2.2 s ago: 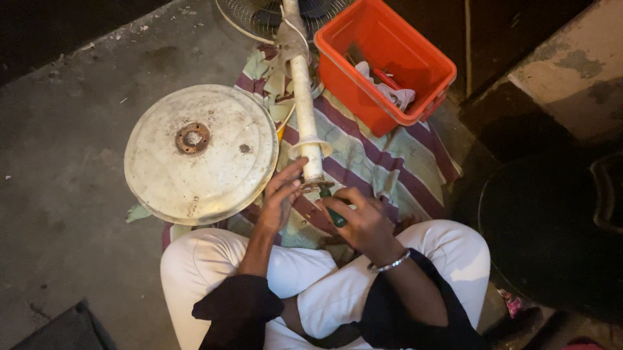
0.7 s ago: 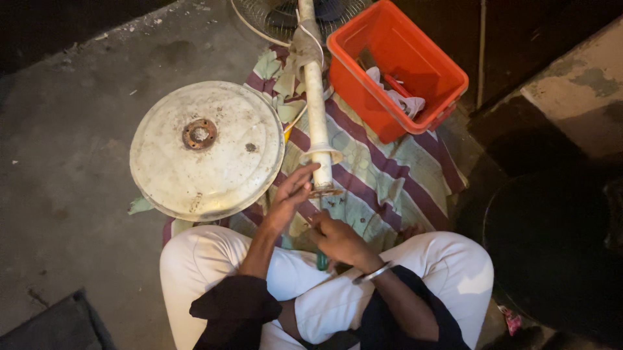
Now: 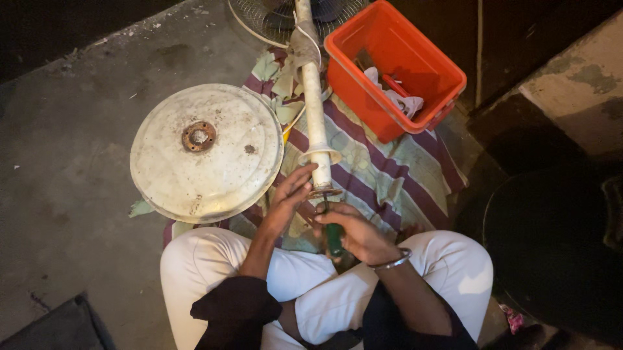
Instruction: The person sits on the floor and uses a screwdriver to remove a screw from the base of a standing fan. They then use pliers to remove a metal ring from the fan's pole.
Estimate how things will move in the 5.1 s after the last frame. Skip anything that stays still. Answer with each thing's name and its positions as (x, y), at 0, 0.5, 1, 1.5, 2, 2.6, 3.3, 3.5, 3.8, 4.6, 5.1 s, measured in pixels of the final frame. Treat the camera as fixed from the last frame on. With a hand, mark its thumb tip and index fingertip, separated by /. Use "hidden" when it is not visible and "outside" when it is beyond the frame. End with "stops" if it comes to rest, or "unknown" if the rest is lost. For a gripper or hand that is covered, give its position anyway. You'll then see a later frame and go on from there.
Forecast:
green-handled screwdriver: (331, 229) (335, 248) (334, 242) (327, 243) (333, 253) (360, 187) (347, 192) (348, 192) (348, 191) (349, 191) (333, 184)
left hand: (310, 186)/(315, 166) (314, 192)/(322, 180) (310, 185)/(325, 182) (301, 176)/(324, 180) (320, 196)/(321, 191) (305, 181)/(309, 192) (315, 192)/(310, 184) (311, 202)/(307, 196) (307, 204)/(308, 202) (322, 206)/(307, 188) (319, 199)/(305, 191)
right hand: (320, 214)/(316, 215) (329, 260)/(329, 250) (313, 226)/(313, 226) (313, 234)/(320, 227) (321, 255)/(322, 242) (345, 202)/(357, 193) (334, 194)/(342, 190) (335, 194)/(343, 181) (336, 194)/(344, 190) (336, 192)/(345, 184) (333, 198)/(336, 179)

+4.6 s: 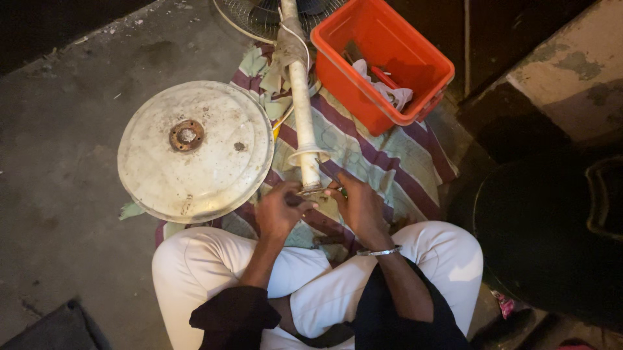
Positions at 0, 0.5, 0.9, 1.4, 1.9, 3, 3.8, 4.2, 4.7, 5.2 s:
green-handled screwdriver: (340, 189) (324, 182) (337, 185) (332, 193) (323, 194) (353, 194) (351, 194) (355, 195) (349, 197) (353, 201)
left hand: (313, 205)/(297, 187) (310, 197)/(295, 190) (313, 201)/(295, 196) (302, 189)/(299, 183) (308, 206)/(303, 197) stops
right hand: (326, 190)/(335, 182) (324, 195)/(327, 177) (337, 193)/(338, 177) (328, 201)/(329, 189) (322, 201)/(321, 194) (331, 202)/(333, 200) (331, 202)/(331, 200) (328, 200)/(329, 197) (326, 201)/(325, 199) (328, 203)/(332, 204)

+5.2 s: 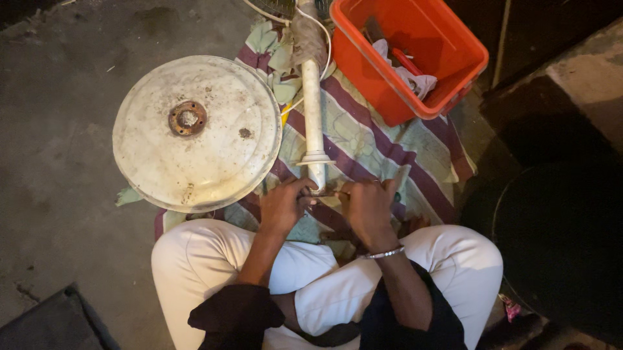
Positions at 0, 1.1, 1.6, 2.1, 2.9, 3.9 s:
right hand: (339, 197)/(343, 198) (355, 193)/(356, 192) (348, 199)/(343, 192) (351, 194)/(347, 191) (332, 202)/(331, 193) (348, 198)/(337, 189)

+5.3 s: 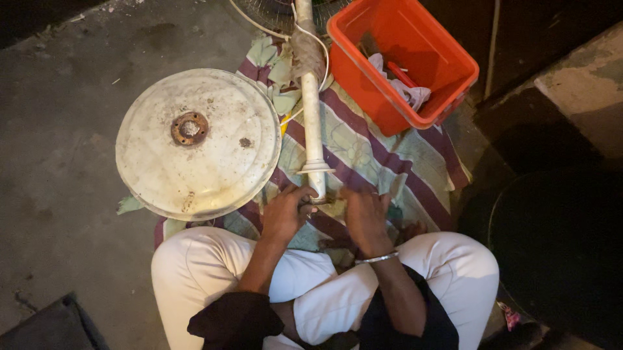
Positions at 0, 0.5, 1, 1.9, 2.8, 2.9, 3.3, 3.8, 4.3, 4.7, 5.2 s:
green-handled screwdriver: (368, 204) (369, 207) (368, 203) (363, 205) (346, 202) (343, 201) (364, 199) (355, 196) (366, 205) (350, 203) (352, 204)
left hand: (315, 209)/(314, 194) (316, 208)/(314, 194) (314, 209)/(313, 194) (315, 208)/(312, 193) (314, 209)/(306, 187) (315, 209)/(308, 187) (315, 209)/(308, 180) (312, 208)/(307, 178) (317, 207)/(310, 183) (319, 207)/(322, 197) (311, 208)/(310, 203)
right hand: (350, 201)/(342, 191) (349, 204)/(340, 194) (347, 204)/(340, 191) (344, 205)/(342, 200) (334, 198)/(330, 188) (337, 200)/(330, 190) (326, 207)/(326, 197) (318, 212)/(329, 201) (348, 200)/(346, 184) (339, 209)/(340, 194) (336, 206)/(340, 196)

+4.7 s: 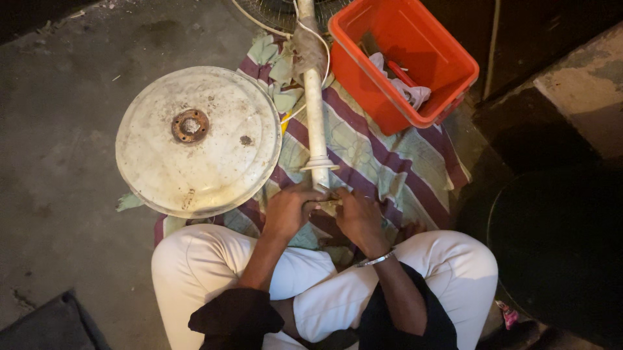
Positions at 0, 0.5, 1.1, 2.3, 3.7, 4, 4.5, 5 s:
green-handled screwdriver: (350, 202) (352, 203) (343, 195) (336, 193) (349, 195) (353, 190) hidden hidden
left hand: (320, 205)/(322, 195) (311, 207)/(311, 201) (318, 221)/(320, 196) (310, 211)/(312, 170) (317, 207)/(304, 180) (318, 206)/(312, 188) (314, 204)/(313, 193) (309, 197)/(308, 189)
right hand: (339, 208)/(340, 193) (337, 205)/(340, 195) (338, 203)/(339, 189) (335, 205)/(336, 190) (332, 200)/(334, 194) (343, 186)/(352, 177) (344, 193)/(341, 181) (331, 195)/(332, 183)

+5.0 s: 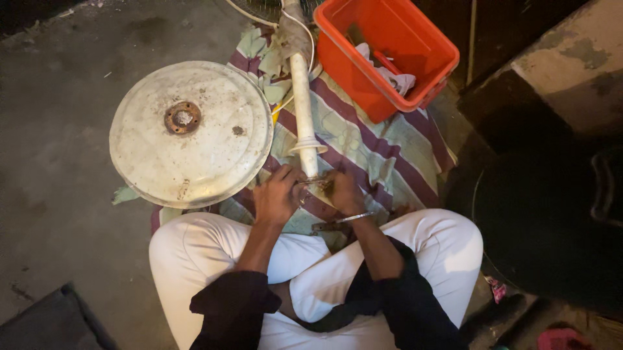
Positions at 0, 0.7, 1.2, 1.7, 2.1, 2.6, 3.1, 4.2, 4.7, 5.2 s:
right hand: (327, 188)/(327, 176) (351, 181)/(345, 169) (345, 177)/(331, 163) (334, 190)/(334, 181) (331, 204)/(332, 196) (331, 171)/(329, 168) (322, 175)/(315, 167) (319, 177)/(313, 171) (326, 180)/(313, 171) (339, 189)/(337, 185)

